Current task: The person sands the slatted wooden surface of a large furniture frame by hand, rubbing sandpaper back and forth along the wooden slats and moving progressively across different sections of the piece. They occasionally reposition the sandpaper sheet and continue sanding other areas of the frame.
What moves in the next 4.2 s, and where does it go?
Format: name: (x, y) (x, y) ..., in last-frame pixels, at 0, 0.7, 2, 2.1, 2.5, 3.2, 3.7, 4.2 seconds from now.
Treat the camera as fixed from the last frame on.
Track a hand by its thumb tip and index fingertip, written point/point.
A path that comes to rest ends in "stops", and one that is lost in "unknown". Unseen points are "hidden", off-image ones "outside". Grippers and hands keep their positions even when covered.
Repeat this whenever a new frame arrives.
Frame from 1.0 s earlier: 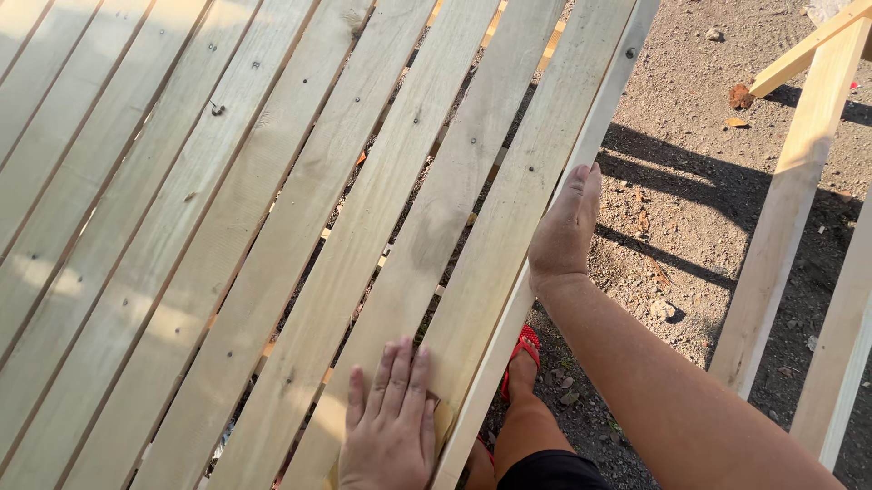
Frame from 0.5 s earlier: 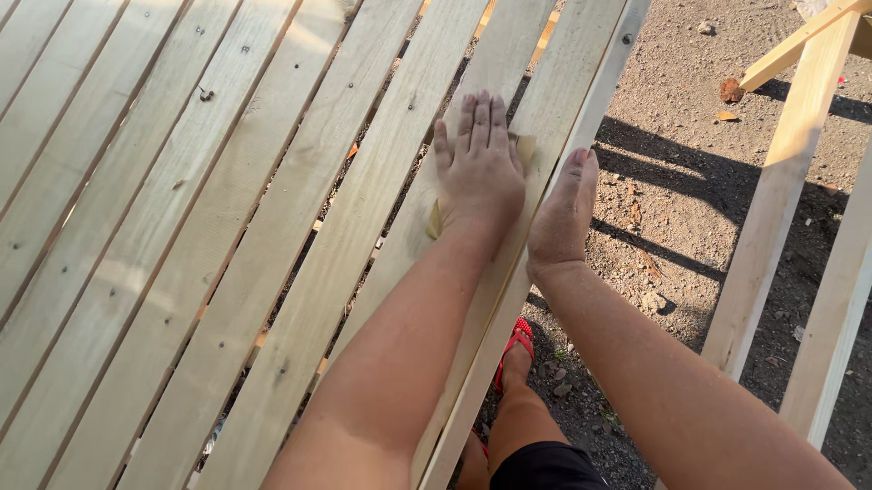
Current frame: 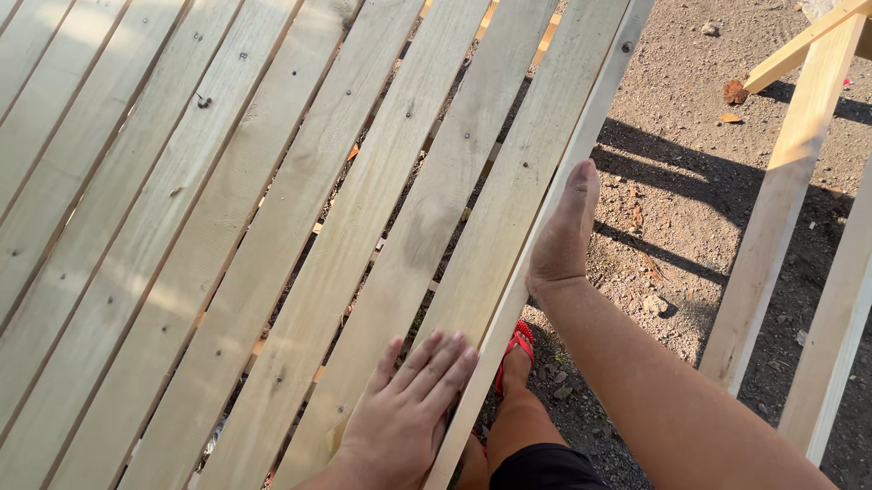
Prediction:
sandpaper sheet, black with tan backing: (388, 436) (362, 453) (413, 359) (446, 266) (438, 302) (413, 196) outside (339, 276)
left hand: (446, 394)/(467, 339) (407, 404)/(387, 346) (456, 320)/(442, 263) (496, 218)/(478, 158) (485, 257)/(468, 194) (445, 142)/(399, 80) (269, 451)/(180, 412) (377, 263)/(323, 205)
right hand: (591, 165)/(566, 145) (583, 150)/(564, 137) (555, 141)/(577, 139) (554, 138)/(576, 134) (557, 125)/(586, 125) (562, 130)/(592, 126) (575, 121)/(615, 131) (565, 126)/(609, 133)

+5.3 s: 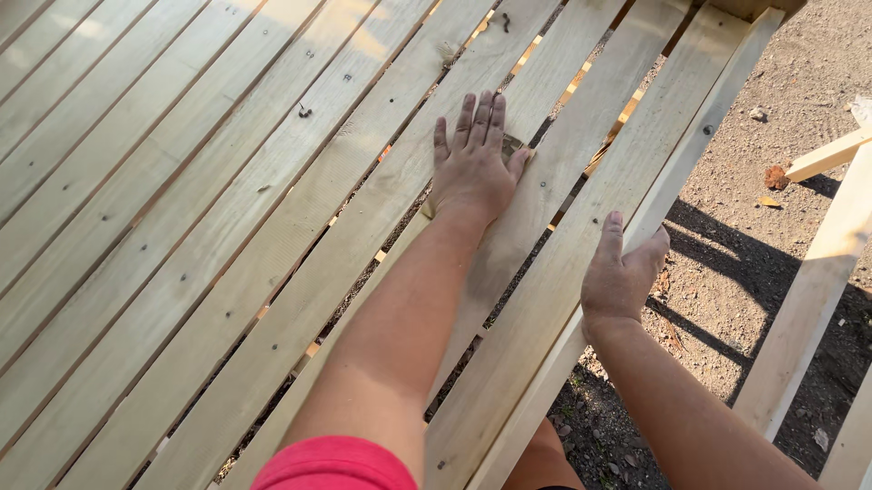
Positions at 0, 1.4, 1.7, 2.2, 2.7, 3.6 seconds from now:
sandpaper sheet, black with tan backing: (477, 174) (330, 397) (363, 351) (447, 181) (280, 401) (329, 281)
left hand: (531, 146)/(498, 82) (364, 366)/(336, 307) (393, 318)/(363, 265) (476, 151)/(445, 99) (312, 367)/(265, 319) (285, 296)/(283, 286)
right hand: (615, 211)/(647, 213) (624, 212)/(656, 215) (621, 215)/(655, 216) (612, 221)/(660, 221) (572, 227)/(640, 191) (433, 292)/(408, 260)

